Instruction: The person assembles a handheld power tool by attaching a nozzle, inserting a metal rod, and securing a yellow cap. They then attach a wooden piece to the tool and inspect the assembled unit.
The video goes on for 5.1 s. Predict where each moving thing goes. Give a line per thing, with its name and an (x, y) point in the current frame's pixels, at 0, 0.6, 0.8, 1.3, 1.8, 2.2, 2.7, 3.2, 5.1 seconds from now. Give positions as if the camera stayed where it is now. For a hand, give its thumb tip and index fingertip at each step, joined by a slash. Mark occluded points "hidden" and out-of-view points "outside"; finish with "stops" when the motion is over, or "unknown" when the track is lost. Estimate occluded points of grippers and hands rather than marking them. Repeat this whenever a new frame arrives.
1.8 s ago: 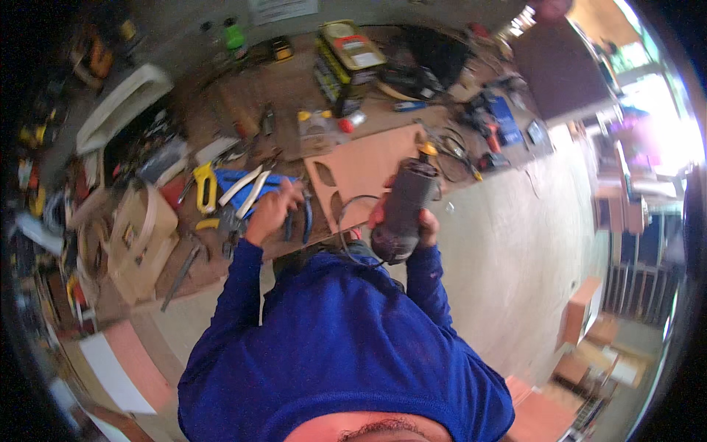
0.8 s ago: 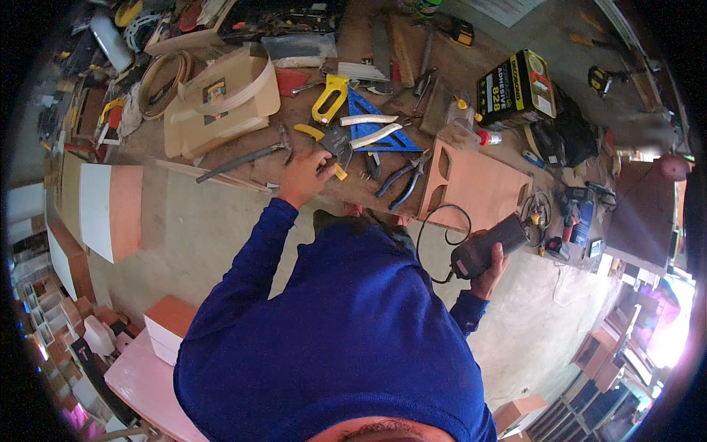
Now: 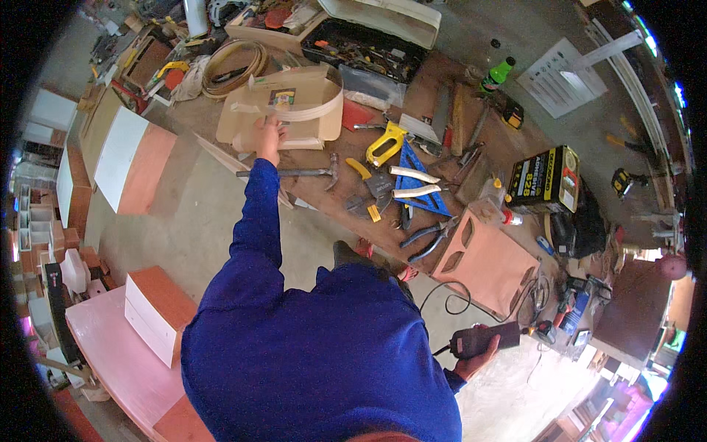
dark gray corded trim router: (486, 339) (477, 259) (471, 248) (421, 195) (443, 253) (441, 280) (450, 264) (465, 238) (545, 285)
clear plastic router base with yellow knobs: (493, 201) (493, 201) (493, 201) (493, 201) (493, 201) (493, 201) (493, 201) (499, 197) (588, 260)
left hand: (269, 116)/(273, 120) (460, 271)/(472, 243) (469, 261)/(473, 233) (436, 200)/(427, 170) (455, 263)/(439, 222) (455, 286)/(441, 260) (465, 275)/(452, 248) (477, 257)/(466, 218) (542, 309)/(539, 256)
right hand: (498, 335)/(487, 327) (492, 264)/(488, 249) (492, 270)/(497, 256) (539, 315)/(540, 312) (528, 287)/(530, 280) (557, 275)/(558, 270) (480, 205)/(502, 197) (484, 205)/(507, 201) (593, 277)/(574, 240)

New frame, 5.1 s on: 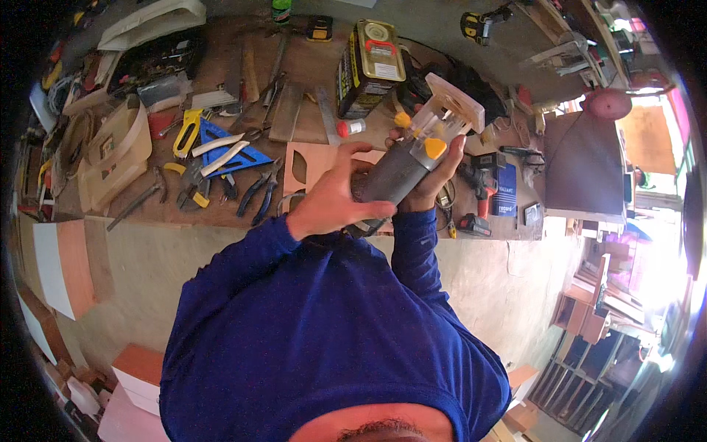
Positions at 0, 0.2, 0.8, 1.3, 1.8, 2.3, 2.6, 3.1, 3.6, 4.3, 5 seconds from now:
dark gray corded trim router: (395, 177) (400, 176) (332, 132) (371, 145) (390, 156) (389, 161) (388, 165) (383, 168) (371, 171) (361, 178) (353, 192)
clear plastic router base with yellow knobs: (442, 119) (456, 115) (410, 62) (427, 68) (443, 90) (444, 94) (446, 92) (437, 92) (433, 102) (408, 134) (397, 158)
left hand: (396, 210)/(371, 147) (377, 227)/(379, 175) (285, 151)/(355, 158) (353, 209)/(348, 149) (376, 219)/(368, 161) (375, 223)/(366, 165) (369, 223)/(369, 170) (377, 224)/(365, 167) (361, 231)/(348, 164) (351, 232)/(340, 163) (340, 243)/(338, 177)
right hand: (469, 138)/(420, 108) (482, 142)/(433, 103) (459, 77)/(391, 52) (440, 82)/(378, 71) (472, 112)/(403, 81) (473, 119)/(399, 85) (472, 118)/(397, 84) (458, 114)/(387, 93) (590, 110)/(537, 54) (540, 57)/(475, 13) (558, 94)/(481, 13)

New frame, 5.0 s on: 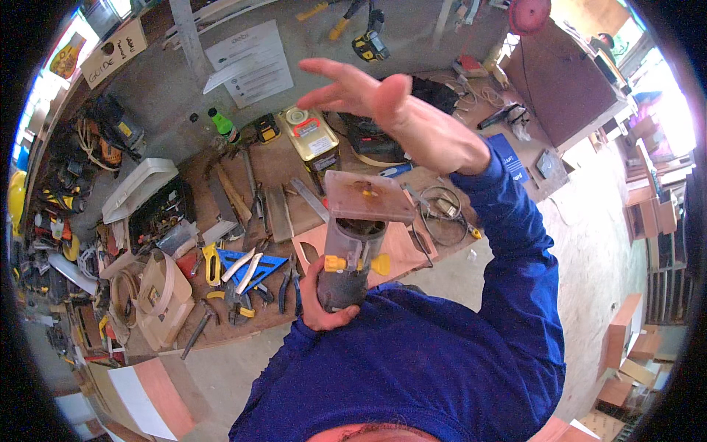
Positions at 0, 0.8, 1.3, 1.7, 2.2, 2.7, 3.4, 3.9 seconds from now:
dark gray corded trim router: (348, 263) (355, 269) (356, 271) (354, 271) (352, 263) (346, 262) (348, 276) (336, 290)
clear plastic router base with yellow knobs: (362, 220) (372, 223) (366, 241) (370, 227) (366, 219) (357, 218) (339, 232) (318, 247)
left hand: (354, 310)/(333, 257) (361, 314)/(335, 255) (360, 316)/(337, 259) (359, 317)/(337, 258) (359, 311)/(332, 256) (354, 307)/(327, 254) (335, 328)/(250, 225) (349, 326)/(252, 220)
right hand: (379, 107)/(312, 75) (383, 119)/(306, 101) (316, 196)/(295, 157) (411, 101)/(338, 93) (446, 183)/(370, 160) (376, 287)/(337, 222) (361, 292)/(325, 232) (351, 296)/(315, 233)

